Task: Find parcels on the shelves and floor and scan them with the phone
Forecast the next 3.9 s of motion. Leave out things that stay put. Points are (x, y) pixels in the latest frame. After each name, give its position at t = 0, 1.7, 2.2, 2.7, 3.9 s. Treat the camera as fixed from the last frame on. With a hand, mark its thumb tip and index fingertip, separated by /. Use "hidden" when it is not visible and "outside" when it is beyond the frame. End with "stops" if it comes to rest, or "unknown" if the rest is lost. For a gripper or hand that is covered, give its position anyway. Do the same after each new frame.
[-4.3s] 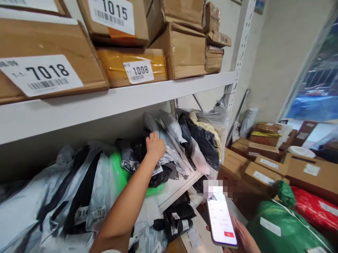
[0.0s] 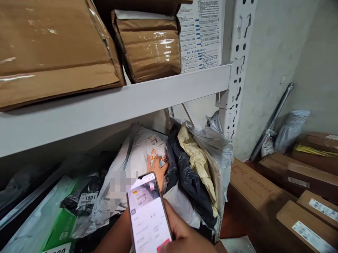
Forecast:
smartphone: (149, 216) outside outside hidden (161, 190)
light gray mailer with orange logo: (136, 165) (121, 182) stops
black plastic mailer: (172, 158) (161, 167) (152, 172) (163, 166) (148, 160)
left hand: (170, 171)/(169, 162) (159, 154)/(157, 154) (159, 162)/(156, 164) (161, 156)/(167, 152) (152, 170)/(158, 159)
right hand: outside/(148, 200) outside/(190, 230) outside/(200, 242) unknown

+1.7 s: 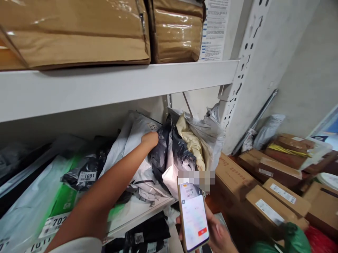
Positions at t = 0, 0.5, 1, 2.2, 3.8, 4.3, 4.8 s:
smartphone: (193, 213) (198, 232) hidden (166, 165) (170, 173) (164, 197) (190, 196)
black plastic mailer: (161, 151) (154, 154) (163, 149) (151, 142) (153, 141) (151, 146) (151, 146)
pinkish white mailer: (171, 176) (171, 176) (171, 176) (171, 176) (171, 176) (169, 172) (168, 169)
left hand: (160, 139)/(157, 140) (160, 146)/(156, 147) (162, 141)/(167, 138) (154, 152)/(159, 143) (154, 154)/(159, 145) unknown
right hand: (219, 227)/(187, 197) outside/(194, 204) unknown

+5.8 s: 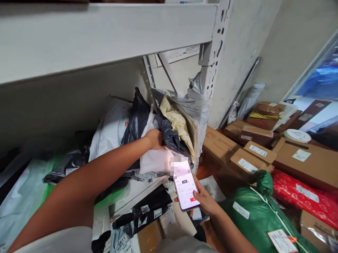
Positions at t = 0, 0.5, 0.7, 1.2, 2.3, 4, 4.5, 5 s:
smartphone: (185, 184) (184, 188) (178, 188) (166, 185) (144, 158) (143, 150) (143, 149) (146, 155)
pinkish white mailer: (155, 153) (155, 153) (154, 153) (152, 153) (152, 140) hidden hidden (150, 138)
right hand: (193, 192)/(189, 171) (187, 196)/(188, 177) (179, 194)/(182, 176) (165, 191)/(171, 175) (137, 165)/(150, 154) (137, 155)/(150, 146) (139, 153)/(153, 146) (141, 160)/(153, 150)

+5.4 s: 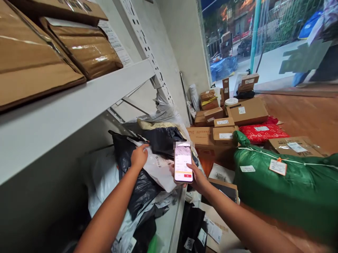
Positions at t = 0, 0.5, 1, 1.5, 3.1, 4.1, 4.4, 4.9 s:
smartphone: (183, 162) (197, 175) (200, 182) (202, 184) (218, 190) (227, 189) (217, 191) (197, 180)
pinkish white mailer: (158, 167) (165, 179) (167, 180) (166, 179) (171, 173) (174, 175) (171, 173) (167, 170)
left hand: (146, 151)/(148, 146) (151, 169)/(151, 163) (159, 170)/(160, 162) (159, 171)/(161, 163) (215, 179)/(207, 170) (176, 164)/(179, 166) (171, 164)/(177, 154) (174, 163)/(177, 156)
right hand: (186, 164)/(184, 154) (198, 179)/(197, 164) (207, 204)/(200, 169) (211, 206)/(200, 170) (228, 181)/(210, 173) (230, 176)/(212, 177) (223, 182)/(202, 178) (200, 168)/(189, 167)

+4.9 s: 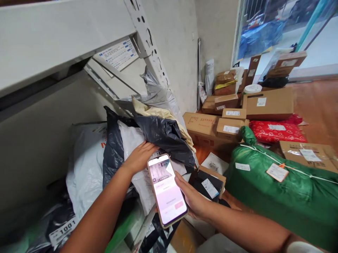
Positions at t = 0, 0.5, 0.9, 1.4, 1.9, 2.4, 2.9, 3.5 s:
smartphone: (167, 190) (167, 190) (165, 190) (165, 188) (166, 191) (157, 187) (153, 186) (158, 185)
left hand: (155, 158)/(160, 150) (155, 157)/(161, 149) (156, 157)/(163, 148) (158, 159)/(160, 152) (159, 163)/(160, 154) (155, 159)/(160, 148) (154, 161)/(161, 149) (144, 153)/(155, 159)
right hand: (174, 178)/(164, 171) (173, 176)/(164, 171) (173, 173)/(162, 169) (170, 174)/(164, 171) (170, 171)/(166, 175) (166, 168)/(154, 169) (164, 166)/(154, 164) (166, 168)/(158, 168)

